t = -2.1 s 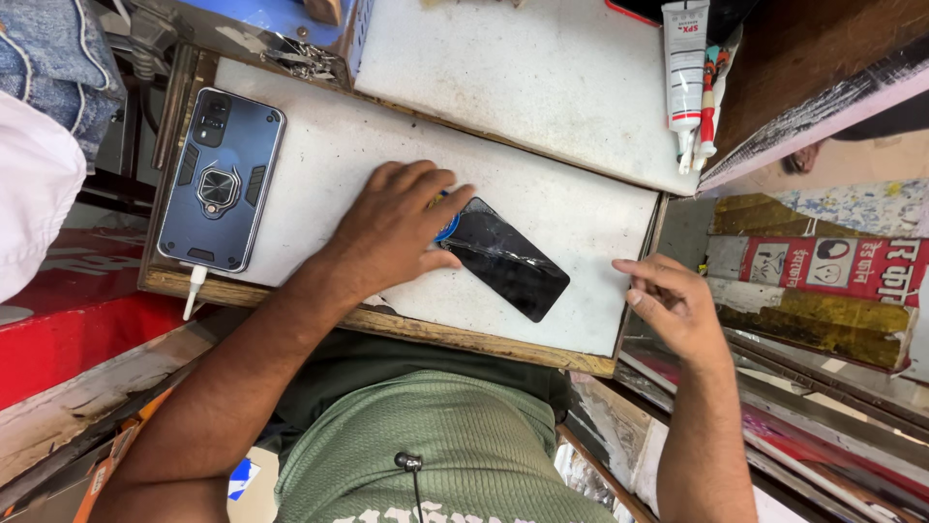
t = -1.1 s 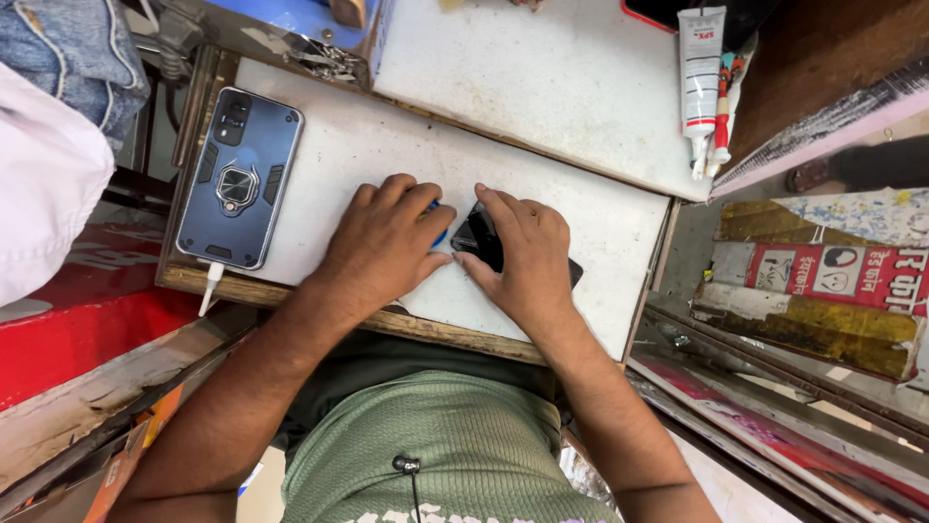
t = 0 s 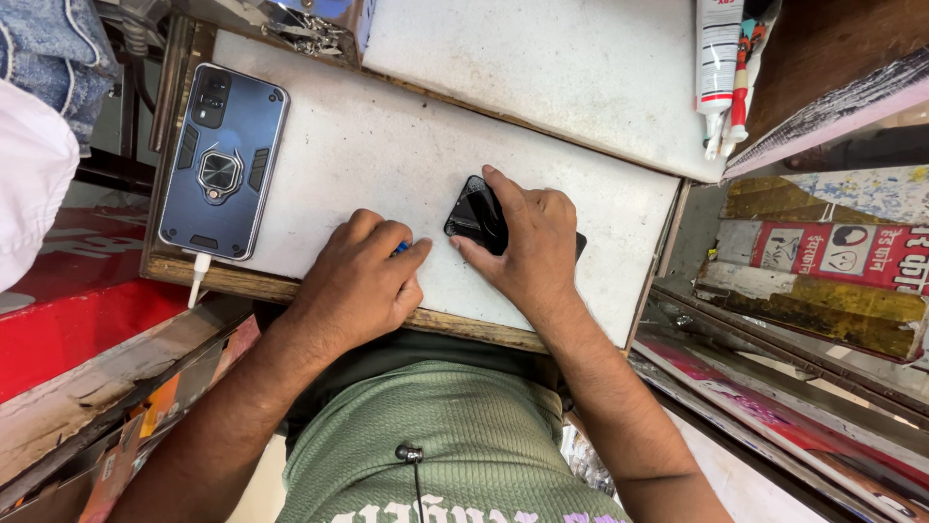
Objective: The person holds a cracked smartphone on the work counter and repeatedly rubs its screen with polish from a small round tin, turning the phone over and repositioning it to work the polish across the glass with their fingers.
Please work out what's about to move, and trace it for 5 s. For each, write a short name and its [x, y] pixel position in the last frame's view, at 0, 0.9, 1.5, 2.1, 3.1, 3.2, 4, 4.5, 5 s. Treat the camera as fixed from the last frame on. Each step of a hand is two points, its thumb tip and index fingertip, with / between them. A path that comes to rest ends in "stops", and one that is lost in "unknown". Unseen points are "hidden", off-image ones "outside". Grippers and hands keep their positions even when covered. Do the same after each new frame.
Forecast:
small round blue tin with yellow label: [395, 254] [379, 304] [376, 340] [371, 371] hidden hidden hidden hidden hidden
left hand: [411, 279]/[425, 245] [396, 333]/[405, 299] [395, 357]/[402, 320] [389, 377]/[398, 339] [356, 270]/[374, 238] [357, 274]/[375, 240] [362, 280]/[380, 245] [371, 298]/[389, 257] [392, 351]/[405, 296]
right hand: [455, 246]/[486, 173] [455, 248]/[489, 177] [456, 248]/[489, 179] [454, 247]/[488, 181] [588, 194]/[592, 191] [611, 190]/[611, 185] [617, 171]/[615, 177] [459, 240]/[492, 163] [462, 237]/[505, 165]

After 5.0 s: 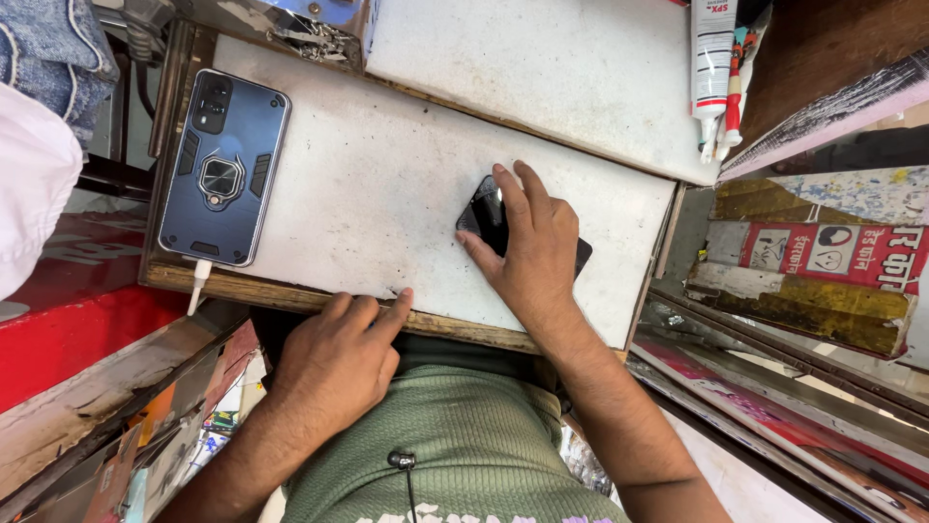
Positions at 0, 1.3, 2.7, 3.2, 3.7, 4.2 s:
cracked black smartphone: [523, 235] [504, 240] [497, 259] stops
left hand: [392, 355]/[405, 300] [510, 164]/[499, 166] [481, 183]/[480, 172] [517, 199]/[507, 214] [443, 208]/[431, 182] [527, 160]/[514, 181]
right hand: [461, 241]/[504, 169] [499, 275]/[538, 219] [502, 284]/[509, 278] [503, 283]/[510, 279] [495, 294]/[505, 251] [495, 299]/[508, 253]

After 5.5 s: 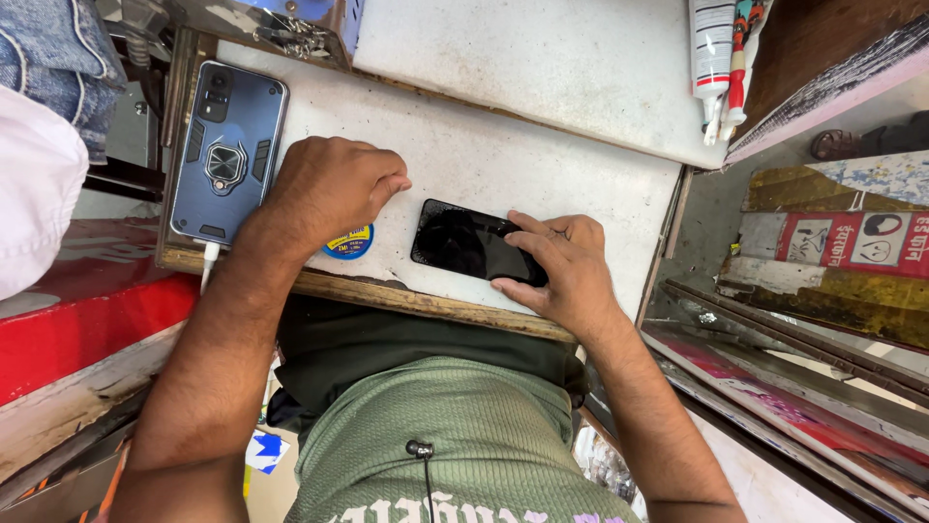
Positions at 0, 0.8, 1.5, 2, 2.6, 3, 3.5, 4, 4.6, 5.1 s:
cracked black smartphone: [483, 244] [513, 218] [513, 215] [511, 215] [510, 216] [510, 215] [510, 216] [510, 216] [510, 216] [509, 227]
left hand: [407, 184]/[396, 185] [434, 176]/[417, 174] [406, 192]/[422, 176] [398, 224]/[420, 214] [385, 262]/[405, 246] [380, 293]/[396, 278] [333, 382]/[356, 373] [288, 343]/[273, 329] [303, 301]/[287, 300] [426, 323]/[428, 301]
right hand: [497, 289]/[510, 239] [533, 257]/[554, 197] [466, 252]/[492, 183] [466, 254]/[496, 194] [464, 256]/[496, 197] [465, 252]/[497, 195] [466, 251]/[499, 192] [531, 235]/[559, 188] [540, 244]/[557, 204] [525, 247]/[538, 206]

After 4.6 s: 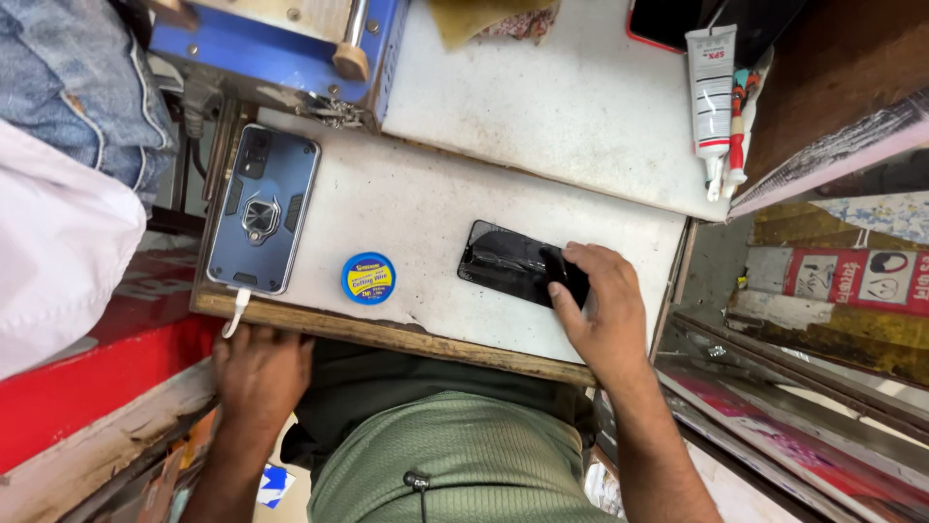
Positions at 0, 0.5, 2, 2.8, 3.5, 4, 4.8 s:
cracked black smartphone: [524, 264] [523, 274] [495, 278] stops
small round blue tin with yellow label: [369, 278] [369, 278] [371, 274] [428, 317] [436, 304] [450, 305] [462, 314]
left hand: [318, 337]/[302, 335] [440, 364]/[443, 342] [380, 289]/[360, 251] [412, 317]/[394, 292] [420, 302]/[415, 273] [433, 304]/[423, 280] [470, 324]/[470, 293]
right hand: [550, 285]/[567, 249] [536, 289]/[548, 249] [565, 284]/[553, 267] [514, 320]/[505, 285] [475, 328]/[480, 320] [474, 323]/[478, 311] [674, 318]/[668, 322]

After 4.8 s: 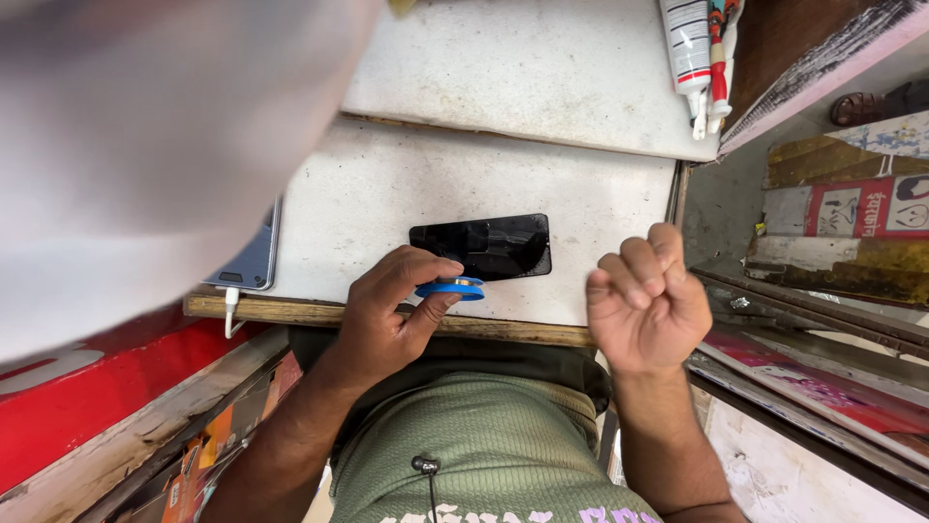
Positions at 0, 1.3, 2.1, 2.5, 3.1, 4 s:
small round blue tin with yellow label: [450, 289] [463, 201] [463, 207] [465, 208] [452, 198] [454, 194]
left hand: [462, 299]/[457, 268] [483, 218]/[506, 206] [493, 228]/[505, 213] [499, 232]/[505, 212] [478, 212]/[492, 202] [474, 217]/[495, 204]
right hand: [671, 269]/[665, 274] [543, 251]/[554, 221] [528, 280]/[552, 226] [530, 279]/[555, 233] [522, 279]/[549, 219] [523, 287]/[544, 222]

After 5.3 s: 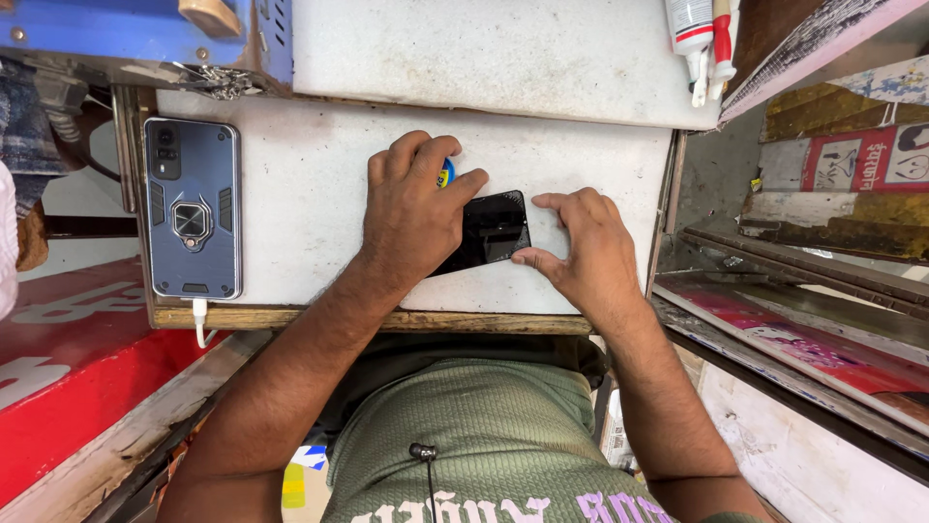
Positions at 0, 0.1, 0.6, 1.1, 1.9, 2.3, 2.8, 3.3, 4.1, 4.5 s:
left hand: [463, 191]/[478, 179] [458, 184]/[474, 177] [461, 196]/[476, 184] [456, 187]/[471, 180] [444, 185]/[456, 192] [446, 197]/[468, 179] [466, 188]/[483, 182] [461, 193]/[476, 178] [453, 184]/[475, 170] [452, 182]/[470, 179]
right hand: [512, 264]/[538, 203] [512, 264]/[533, 201] [511, 262]/[538, 217] [512, 258]/[536, 211] [506, 255]/[528, 195] [511, 256]/[533, 222] [519, 252]/[549, 211] [599, 190]/[575, 184] [508, 245]/[534, 217] [511, 243]/[538, 209]

